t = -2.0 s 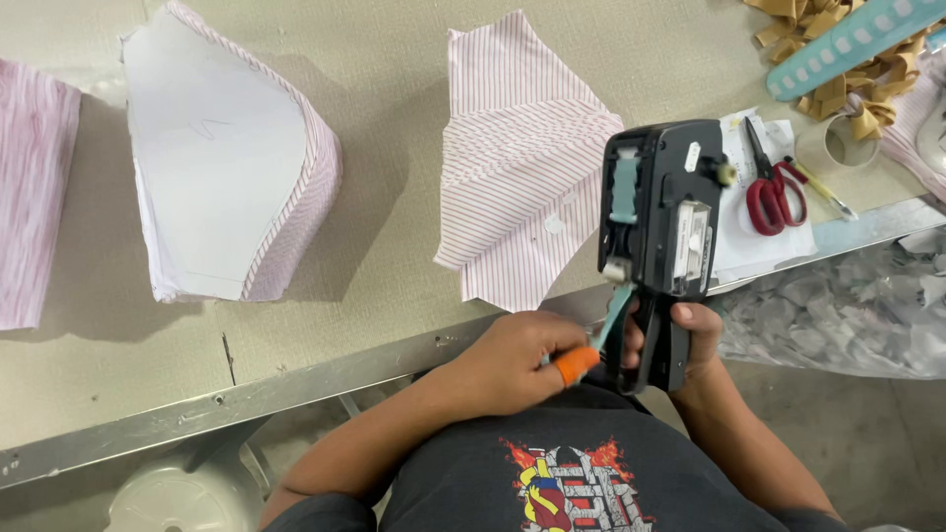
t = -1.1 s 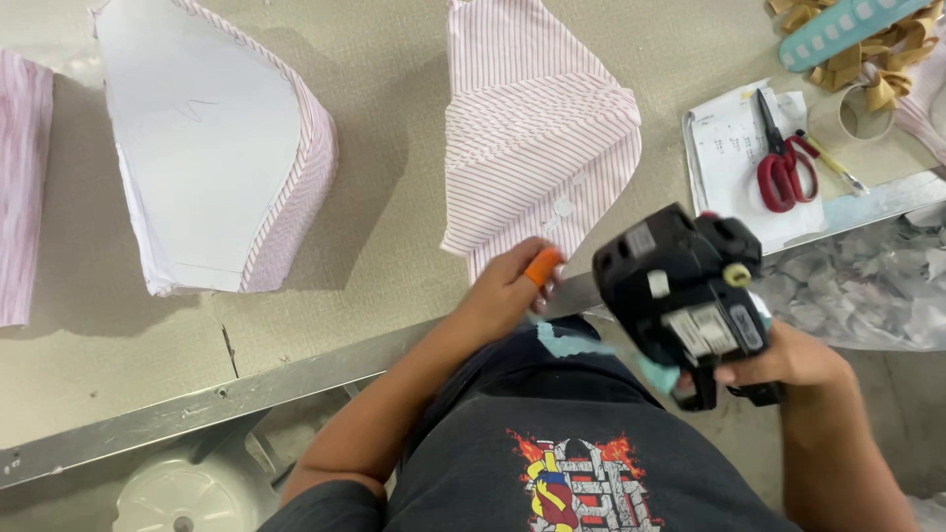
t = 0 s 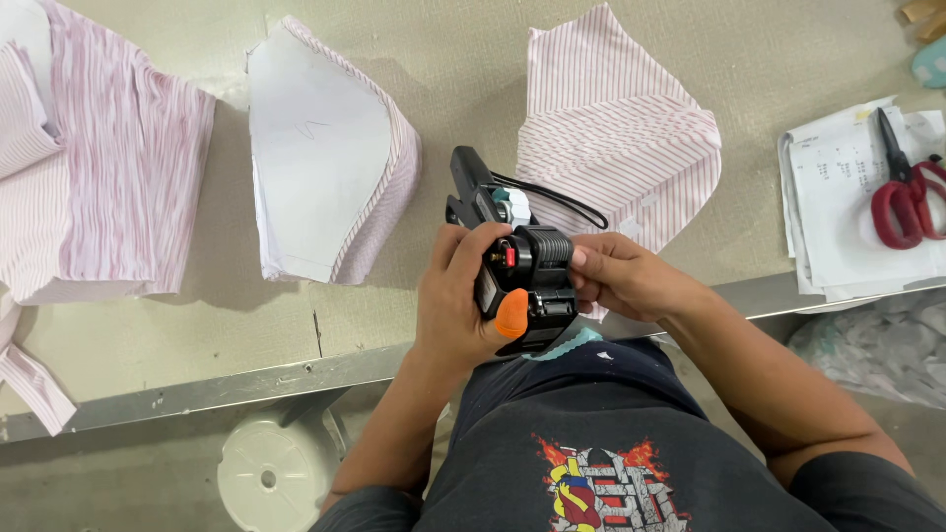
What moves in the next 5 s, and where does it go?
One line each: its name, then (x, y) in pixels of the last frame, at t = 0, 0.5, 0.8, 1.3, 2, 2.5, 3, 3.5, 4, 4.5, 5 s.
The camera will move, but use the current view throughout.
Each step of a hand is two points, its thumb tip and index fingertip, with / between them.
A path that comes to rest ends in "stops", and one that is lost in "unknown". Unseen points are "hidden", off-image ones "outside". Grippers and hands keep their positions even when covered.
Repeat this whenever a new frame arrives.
black label gun: (520, 269) (506, 273) (504, 277) (513, 281) (806, 224) (771, 207) stops
left hand: (531, 297)/(506, 224) (522, 302)/(492, 236) (524, 315)/(490, 244) (519, 314)/(499, 243) (616, 262)/(611, 220) (633, 274)/(614, 215) (632, 275)/(611, 214) (627, 276)/(610, 214) stops
right hand: (570, 249)/(575, 285) (549, 265)/(541, 285) (552, 275)/(552, 283) (567, 275)/(565, 295) (782, 274)/(847, 262) (660, 212)/(661, 201) (656, 204)/(665, 201) (628, 231)/(635, 198) (635, 220)/(638, 210) (643, 243)/(651, 244) (616, 242)/(619, 211)

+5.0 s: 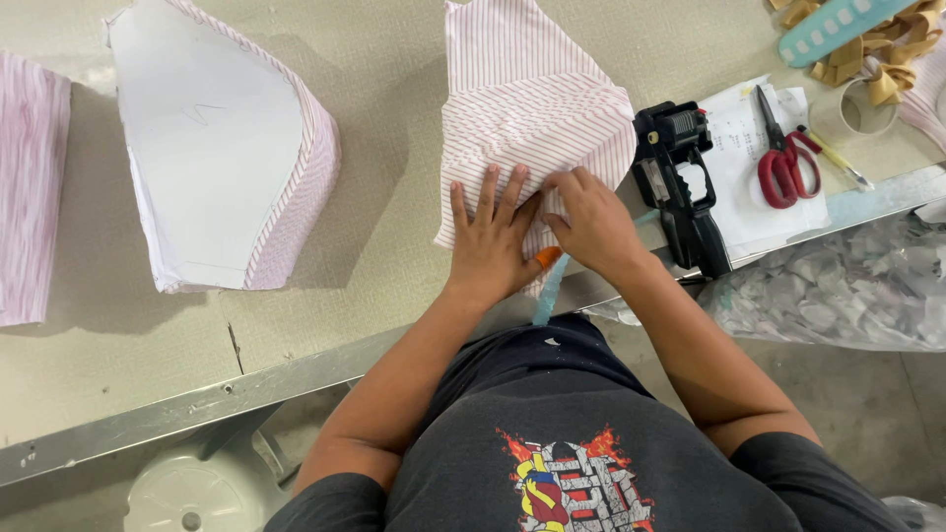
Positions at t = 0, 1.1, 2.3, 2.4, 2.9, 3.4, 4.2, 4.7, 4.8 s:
black label gun: (681, 180) (681, 180) (681, 180) (681, 180) (681, 180) (681, 180) (704, 230) (637, 195) (592, 217)
left hand: (559, 253)/(541, 193) (563, 250)/(546, 194) (565, 219)/(569, 203) (563, 227)/(566, 206) (559, 282)/(546, 248) (449, 183)/(449, 175) (527, 276)/(521, 252) (432, 166)/(426, 151) (431, 177)/(425, 156)
right hand: (548, 222)/(548, 190) (592, 256)/(595, 255) outside outside outside (852, 202)/(849, 207) (667, 284)/(692, 284) (598, 277)/(612, 269) (599, 286)/(616, 277)

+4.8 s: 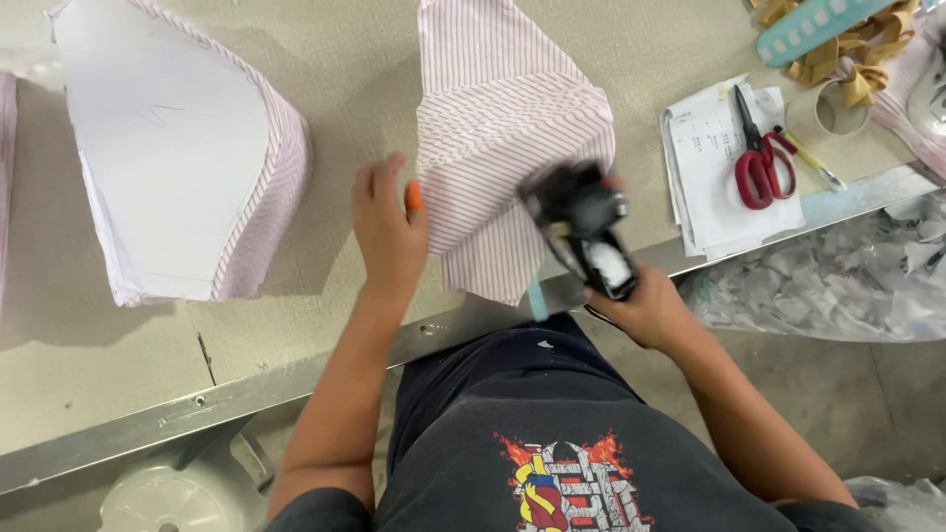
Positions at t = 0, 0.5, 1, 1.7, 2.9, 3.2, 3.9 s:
black label gun: (582, 229) (609, 239) (585, 248) (613, 273) (590, 253) (624, 259) (659, 237)
left hand: (418, 189)/(411, 168) (493, 279)/(491, 275) (500, 291)/(488, 283) (436, 172)/(410, 160) (411, 180)/(414, 185) (399, 172)/(400, 168) (535, 218)/(528, 206)
right hand: (589, 296)/(606, 287) (613, 306)/(636, 307) (596, 307)/(620, 300) (617, 336)/(643, 323) (598, 320)/(624, 303) (629, 322)/(646, 323) (676, 298)/(634, 291)

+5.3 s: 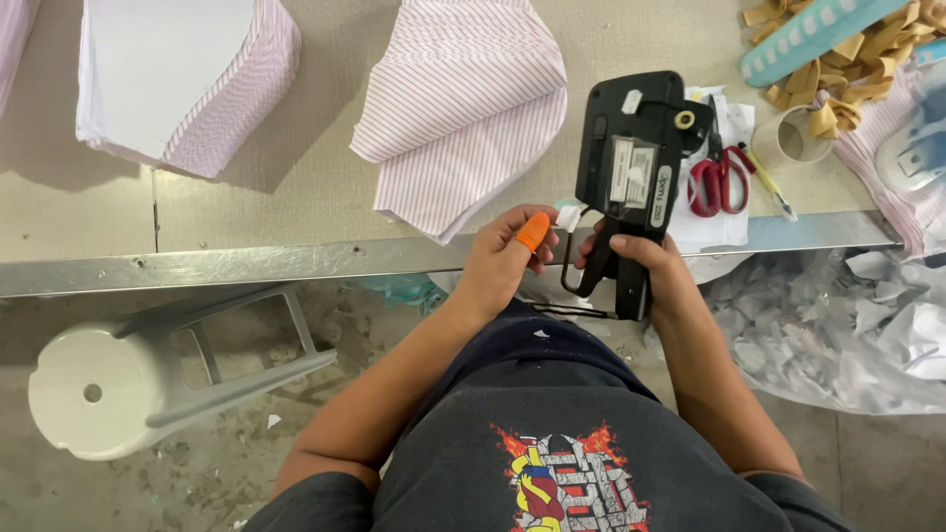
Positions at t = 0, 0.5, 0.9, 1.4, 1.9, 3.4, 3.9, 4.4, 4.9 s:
black label gun: (636, 174) (622, 236) (611, 236) (622, 205) (610, 158) (610, 158) (604, 160) (448, 196) (259, 114)
folded-over stack of pink striped fabric: (466, 103) (466, 103) (466, 103) (466, 103) (466, 103) (457, 104) (455, 91) (404, 44) (404, 44)
clump of white sticker labels: (568, 217) (535, 221) (511, 223) (484, 226) (581, 235) hidden hidden hidden hidden
left hand: (542, 220)/(559, 221) (597, 241)/(589, 237) (583, 247)/(587, 234) (462, 246)/(480, 231) (544, 238)/(567, 235) (348, 105)/(345, 106) (427, 245)/(432, 228) (405, 111)/(462, 141) (263, 115)/(267, 65)
right hand: (605, 245)/(590, 228) (585, 312)/(592, 287) (582, 309)/(580, 283) (607, 252)/(618, 253) (587, 236)/(593, 220) (931, 267)/(936, 267) (581, 213)/(628, 183) (516, 264)/(509, 249) (375, 124)/(363, 131)

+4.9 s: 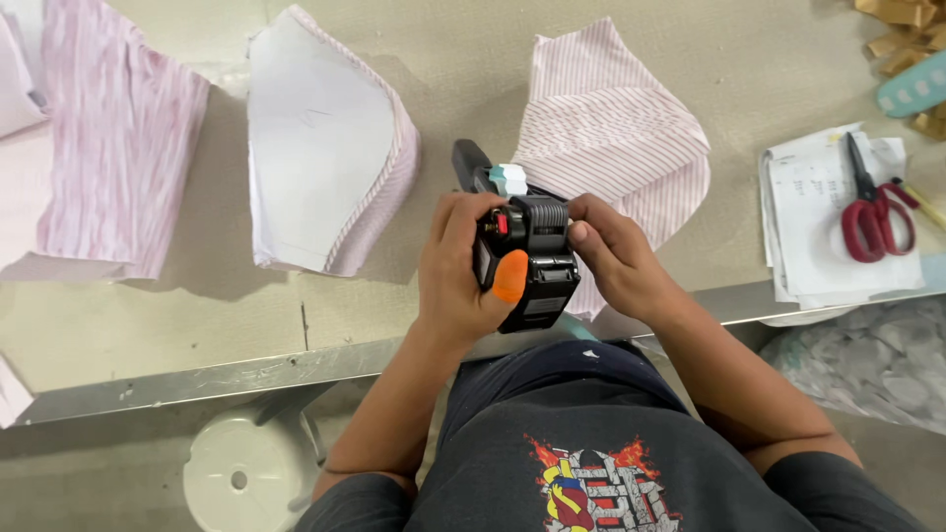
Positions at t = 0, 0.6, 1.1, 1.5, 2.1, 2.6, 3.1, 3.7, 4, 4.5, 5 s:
black label gun: (525, 251) (487, 247) (494, 252) (500, 250) (517, 274) (542, 357) (623, 250) (694, 281) (634, 297) (704, 262) (741, 273)
left hand: (523, 250)/(504, 196) (504, 267)/(472, 213) (506, 276)/(476, 218) (510, 274)/(481, 216) (486, 279)/(503, 237) (514, 303)/(595, 325) (501, 210)/(546, 203) (480, 146)/(514, 136) (489, 145)/(534, 143) (594, 283)/(592, 268) (575, 296)/(569, 282)
right hand: (576, 226)/(552, 230) (533, 224)/(508, 240) (534, 235)/(530, 250) (537, 240)/(533, 243) (560, 286)/(542, 231) (594, 411)/(561, 351) (604, 340)/(598, 326) (640, 388)/(611, 362) (645, 370)/(667, 357) (676, 328)/(703, 333) (706, 341)/(703, 344)

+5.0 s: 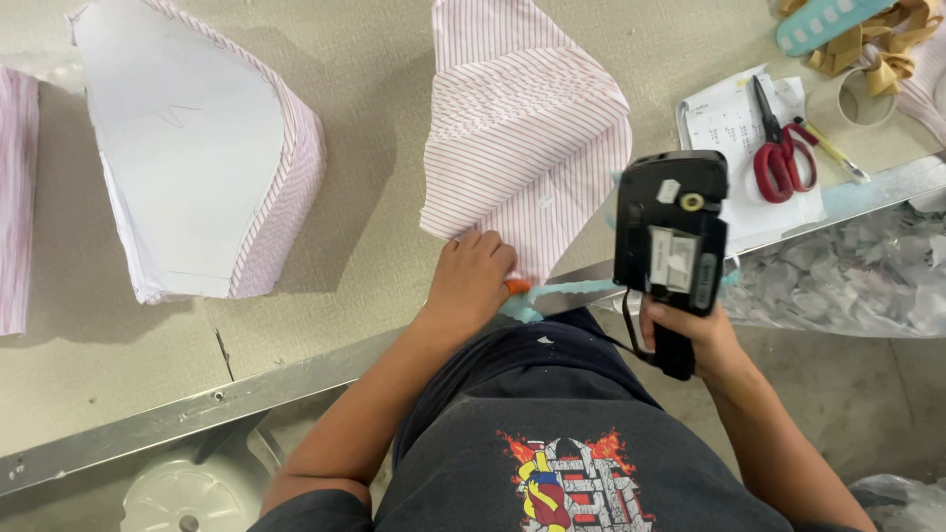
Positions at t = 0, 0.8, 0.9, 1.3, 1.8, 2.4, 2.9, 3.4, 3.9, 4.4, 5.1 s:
black label gun: (673, 244) (721, 220) (725, 213) (697, 219) (696, 216) (717, 206) (711, 204) (707, 208) (618, 281) (574, 269) (412, 337)
left hand: (514, 280)/(505, 267) (599, 350)/(591, 347) (586, 372)/(581, 375) (589, 404)/(567, 402) (609, 294)/(614, 219) (610, 374)/(585, 374) (585, 394)/(576, 387) (370, 115)/(431, 98) (353, 105)/(437, 77) (341, 113)/(413, 84) (354, 323)/(393, 262)
right hand: (646, 310)/(643, 312) (739, 312)/(686, 316) (738, 310)/(686, 311) (703, 310)/(658, 320) (705, 307)/(660, 323) (695, 301)/(665, 323) (691, 296)/(663, 304) (666, 329)/(619, 317) (574, 338)/(603, 326) (594, 339)/(609, 320) (464, 318)/(460, 248)

